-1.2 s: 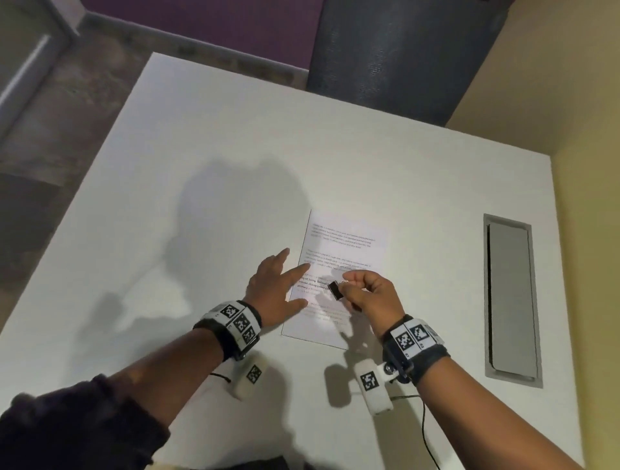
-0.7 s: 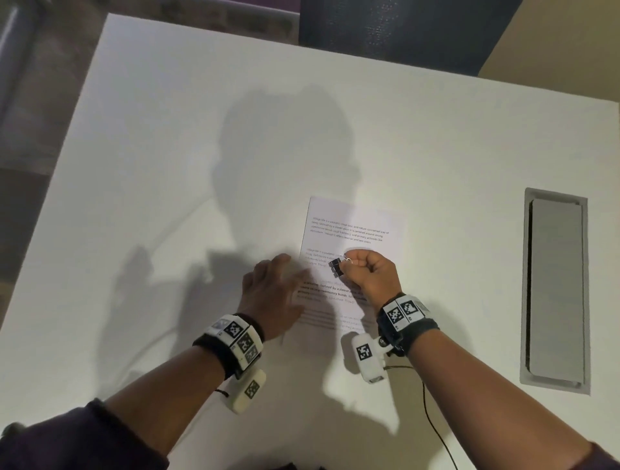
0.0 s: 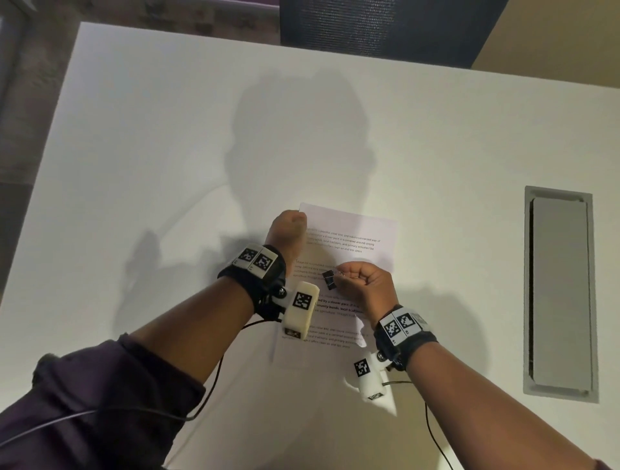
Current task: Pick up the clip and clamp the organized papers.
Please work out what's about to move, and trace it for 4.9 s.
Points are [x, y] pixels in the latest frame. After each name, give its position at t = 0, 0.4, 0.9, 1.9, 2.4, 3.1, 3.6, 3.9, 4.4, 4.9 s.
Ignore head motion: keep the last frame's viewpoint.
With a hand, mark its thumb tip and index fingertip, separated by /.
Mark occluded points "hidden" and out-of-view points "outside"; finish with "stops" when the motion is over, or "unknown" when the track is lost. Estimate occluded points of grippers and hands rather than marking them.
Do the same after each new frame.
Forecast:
black binder clip: [329, 279] [329, 286] [389, 360] outside hidden outside outside outside [165, 308] [201, 264]
stack of printed papers: [334, 289] [333, 292] [342, 333] outside outside outside outside [335, 429] [309, 339] [322, 334]
left hand: [300, 215]/[308, 228] [298, 221]/[308, 231] [309, 319]/[318, 344] outside unknown
right hand: [335, 278]/[337, 275] [337, 291]/[340, 278] [404, 378]/[416, 353] unknown

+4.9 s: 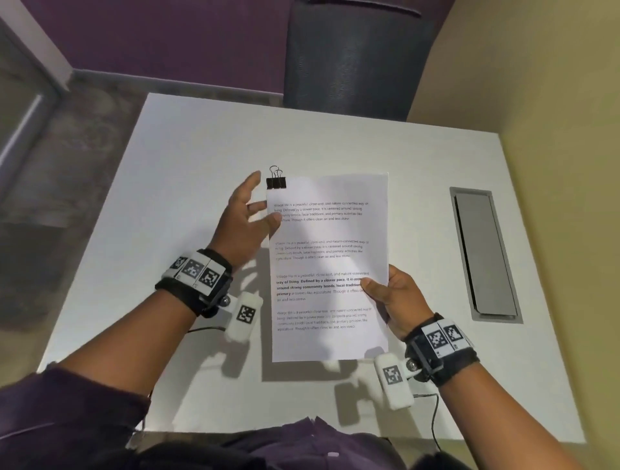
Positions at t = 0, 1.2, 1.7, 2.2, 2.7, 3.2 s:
black binder clip: [276, 182] [311, 193] [329, 183] [315, 200] [319, 185] [321, 145]
stack of printed papers: [329, 266] [372, 270] [364, 259] [343, 253] [341, 239] [343, 190]
left hand: [279, 222]/[263, 182] [324, 207]/[314, 184] [325, 266]/[327, 262] [312, 267]/[315, 257] [308, 290]/[306, 263] [309, 242]/[309, 224]
right hand: [361, 285]/[357, 266] [403, 283]/[396, 269] [391, 279]/[387, 264] [376, 280]/[380, 261] [366, 298]/[367, 267] [372, 242]/[369, 222]

